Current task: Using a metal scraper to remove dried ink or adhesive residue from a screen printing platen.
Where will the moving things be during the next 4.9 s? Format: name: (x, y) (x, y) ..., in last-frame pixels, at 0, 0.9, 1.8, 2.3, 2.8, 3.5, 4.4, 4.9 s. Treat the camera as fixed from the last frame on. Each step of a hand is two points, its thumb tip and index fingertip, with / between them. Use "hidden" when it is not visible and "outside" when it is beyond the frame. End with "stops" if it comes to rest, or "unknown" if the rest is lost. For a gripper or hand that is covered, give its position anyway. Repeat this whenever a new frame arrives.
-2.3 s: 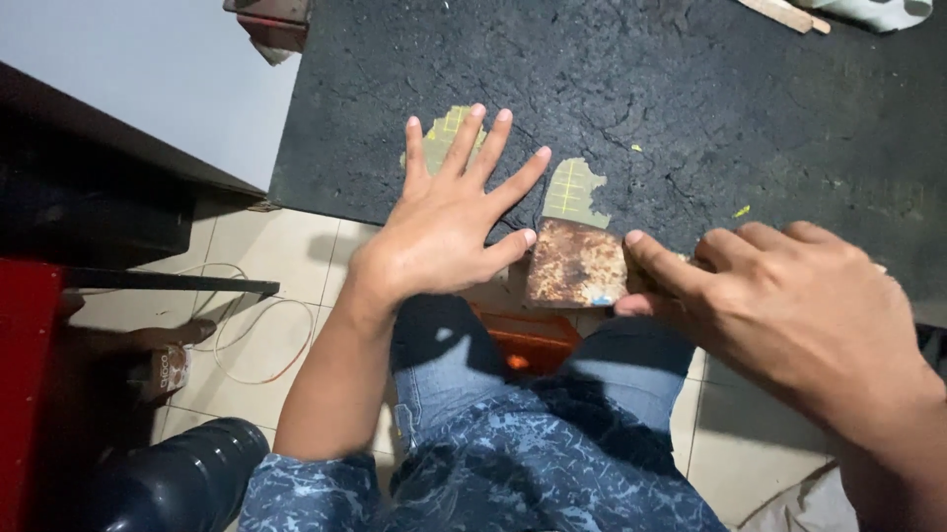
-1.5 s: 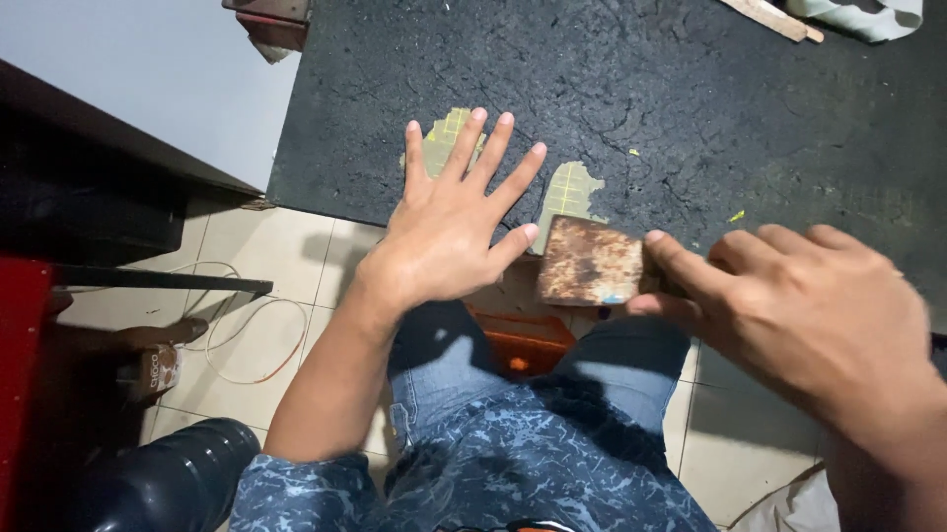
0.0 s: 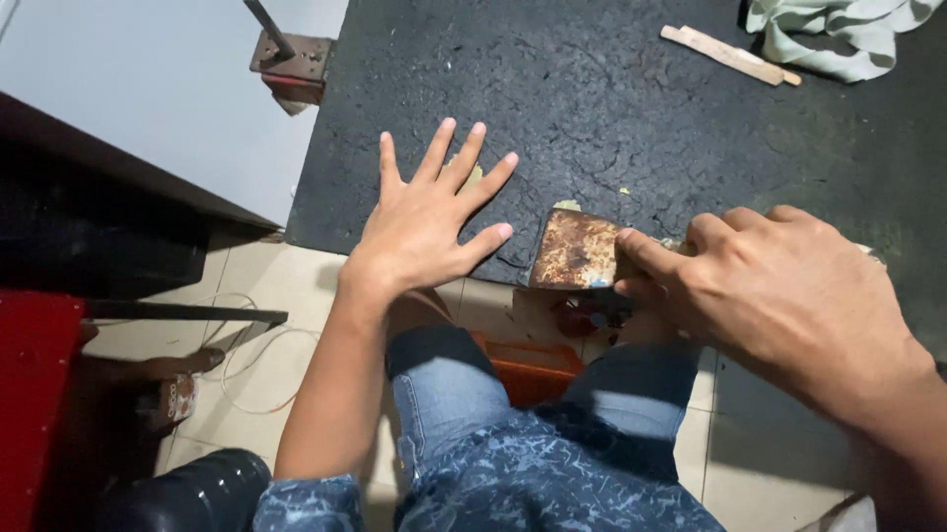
rusty metal scraper: (614, 256) (607, 250) (701, 171) (659, 223) (627, 193) (626, 243) (627, 236) (650, 141)
left hand: (511, 227)/(517, 155) (528, 258)/(516, 153) (523, 261)/(532, 210) (534, 280)/(546, 232) (551, 215)/(550, 150) (545, 205)/(556, 144) (537, 202)/(551, 144) (552, 256)/(522, 151)
right hand: (662, 292)/(652, 254) (627, 281)/(642, 244) (723, 212)/(738, 150) (701, 236)/(668, 185) (641, 148)/(690, 143) (635, 211)/(679, 200) (645, 203)/(691, 197) (701, 168)/(685, 104)

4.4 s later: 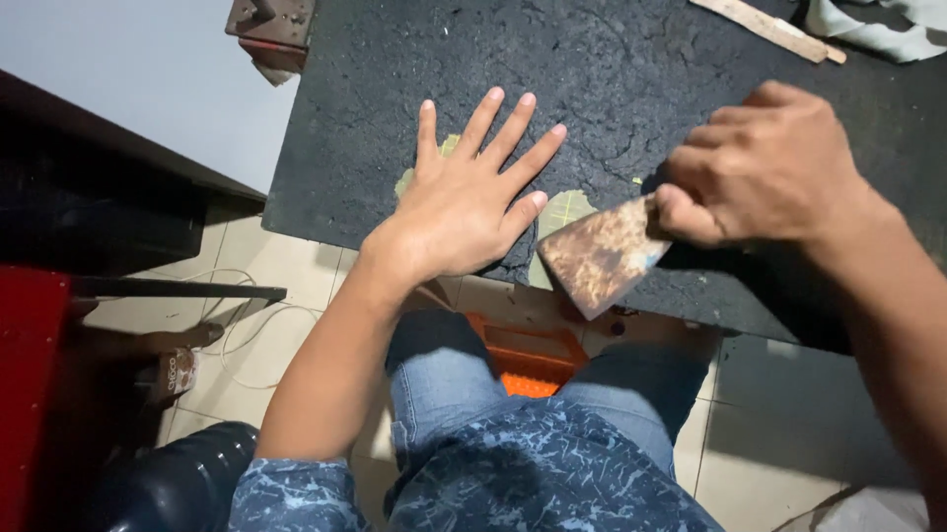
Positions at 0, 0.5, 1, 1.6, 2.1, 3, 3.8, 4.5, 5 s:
rusty metal scraper: (641, 232) (673, 125) (698, 182) (660, 214) (639, 206) (652, 252) (649, 255) (673, 225) (646, 243)
left hand: (543, 194)/(560, 127) (557, 257)/(528, 136) (536, 246)/(527, 139) (534, 241)/(530, 141) (535, 241)/(536, 149) (531, 239)/(535, 150) (540, 250)/(540, 151) (529, 241)/(538, 151) (536, 225)/(538, 144)
right hand: (664, 197)/(716, 190) (731, 159)/(716, 82) (891, 164)/(761, 186) (784, 237)/(735, 190) (674, 219)/(684, 161) (678, 270)/(727, 201) (674, 247)/(750, 199) (702, 217)/(772, 172) (666, 244)/(748, 189)

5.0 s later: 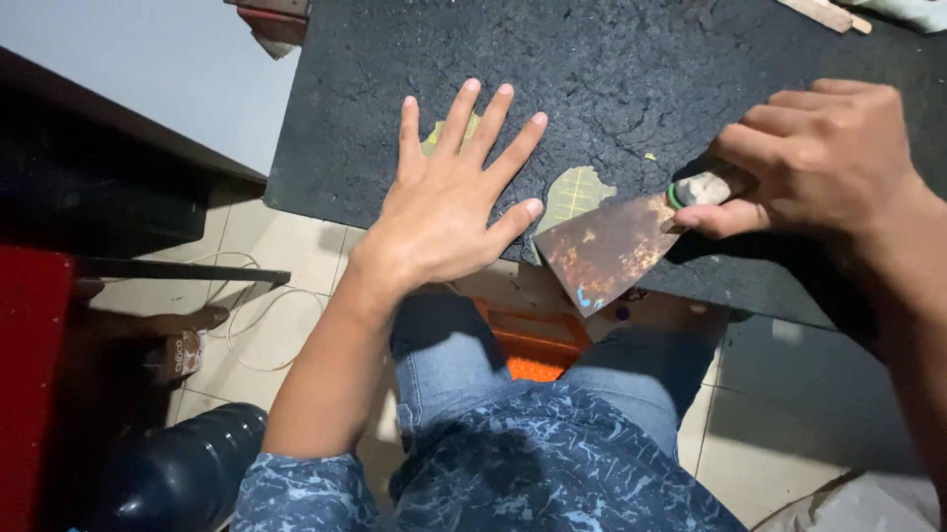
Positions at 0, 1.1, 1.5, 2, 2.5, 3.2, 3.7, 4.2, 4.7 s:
rusty metal scraper: (650, 222) (658, 233) (674, 208) (656, 201) (647, 216) (646, 217) (686, 211) (649, 290) (648, 289)
left hand: (538, 199)/(542, 116) (526, 190)/(541, 118) (555, 183)/(533, 105) (537, 229)/(530, 113) (531, 224)/(531, 119) (527, 224)/(530, 117) (514, 193)/(527, 122) (515, 200)/(518, 132) (519, 198)/(521, 131)
right hand: (670, 222)/(756, 166) (683, 243)/(762, 183) (698, 199)/(779, 154) (688, 203)/(754, 133) (672, 205)/(730, 146) (672, 203)/(747, 154) (705, 239)/(841, 203) (712, 326)/(682, 268) (719, 319)/(688, 263)

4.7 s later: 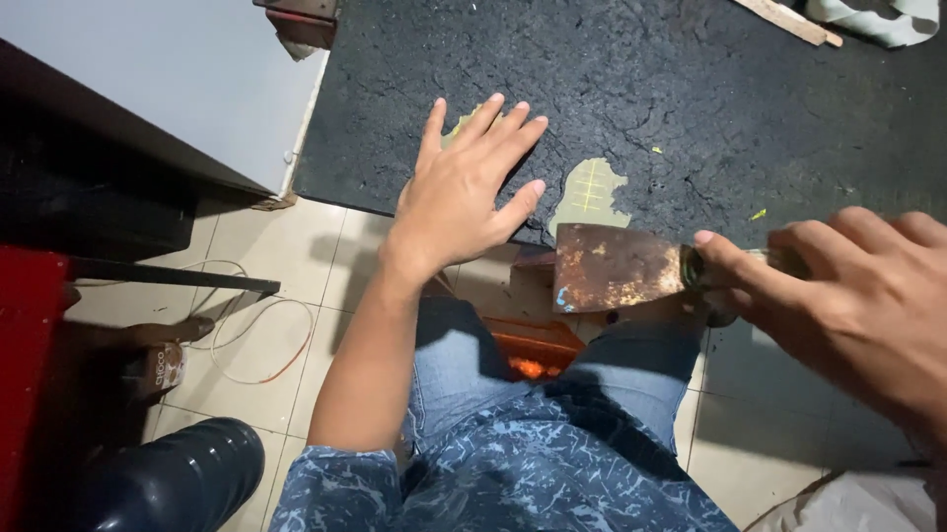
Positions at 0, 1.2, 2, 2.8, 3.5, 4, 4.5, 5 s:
rusty metal scraper: (663, 267) (677, 155) (670, 205) (672, 214) (668, 216) (686, 201) (668, 212) (661, 216)
left hand: (542, 184)/(544, 123) (554, 248)/(554, 240) (557, 238)/(550, 235) (551, 243)/(549, 224) (547, 245)/(556, 224) (543, 245)/(570, 195) (548, 245)/(554, 225) (546, 248)/(548, 190)
right hand: (729, 293)/(700, 241) (723, 198)/(720, 149) (729, 240)/(712, 182) (739, 262)/(725, 197) (724, 251)/(707, 218) (757, 259)/(746, 191) (733, 254)/(710, 203) (729, 260)/(711, 203)

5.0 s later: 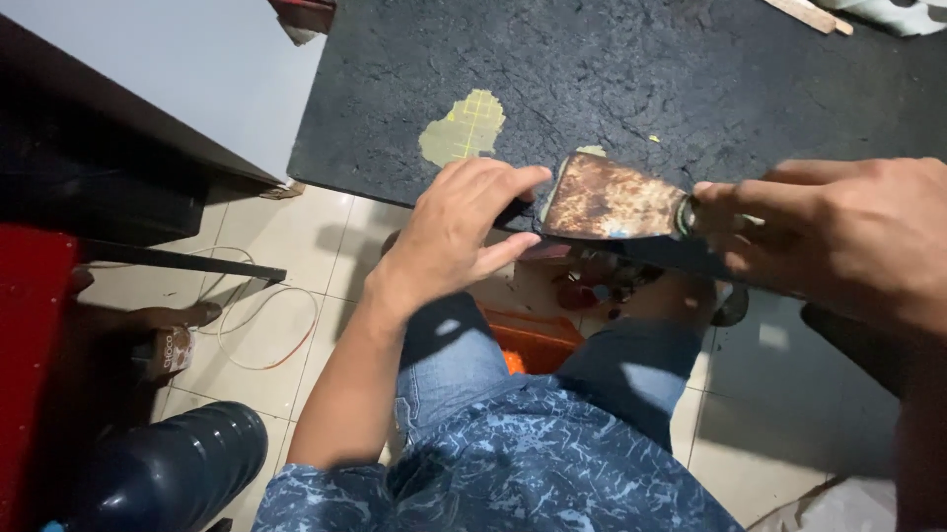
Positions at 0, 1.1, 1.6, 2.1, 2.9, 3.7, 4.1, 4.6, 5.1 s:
rusty metal scraper: (658, 208) (639, 243) (649, 242) (638, 249) (705, 212) (611, 304) (622, 311) (610, 308) (669, 238)
left hand: (539, 238)/(541, 179) (530, 189)/(543, 140) (534, 200)/(543, 140) (535, 202)/(542, 140) (542, 240)/(542, 233) (531, 242)/(544, 242) (541, 244)/(538, 240) (510, 231)/(531, 232) (518, 231)/(530, 193)
right hand: (726, 254)/(710, 195) (694, 285)/(682, 238) (712, 289)/(679, 237) (696, 289)/(687, 257) (773, 258)/(766, 197) (623, 343)/(643, 366) (634, 352)/(644, 358) (617, 344)/(645, 369) (730, 295)/(674, 239)

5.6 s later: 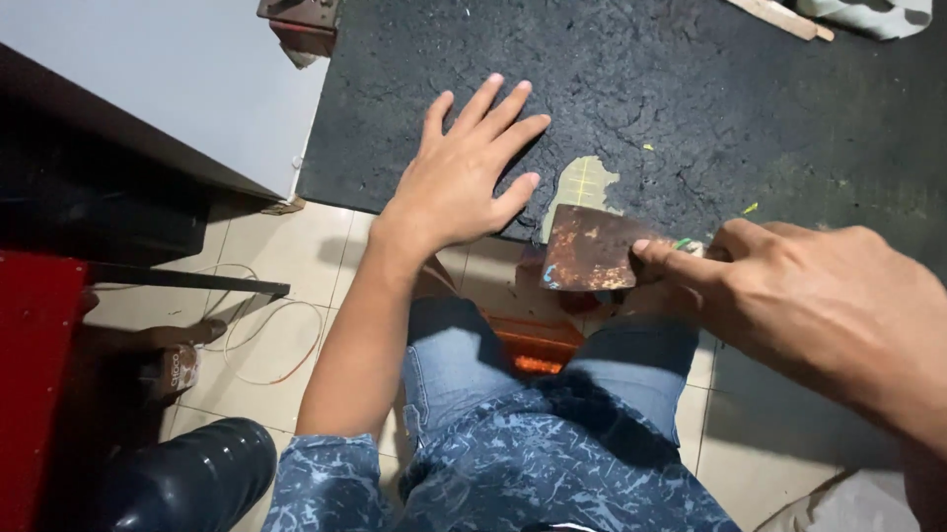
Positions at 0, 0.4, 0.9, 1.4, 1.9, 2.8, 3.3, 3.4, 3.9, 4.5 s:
rusty metal scraper: (636, 256) (624, 254) (618, 254) (625, 249) (622, 252) (632, 209) (633, 210) (634, 210) (672, 236) (633, 220)
left hand: (533, 175)/(545, 118) (536, 175)/(544, 116) (533, 177)/(541, 121) (538, 180)/(540, 125) (540, 182)/(542, 123) (542, 188)/(540, 123) (531, 178)/(541, 121) (547, 178)/(543, 120) (563, 216)/(537, 103) (548, 206)/(537, 110)
right hand: (695, 308)/(650, 233) (702, 291)/(636, 230) (678, 295)/(649, 253) (684, 290)/(652, 246) (658, 305)/(649, 257) (683, 241)/(694, 229) (672, 235)/(682, 226) (662, 245)/(666, 220) (708, 287)/(694, 221) (660, 250)/(687, 236)

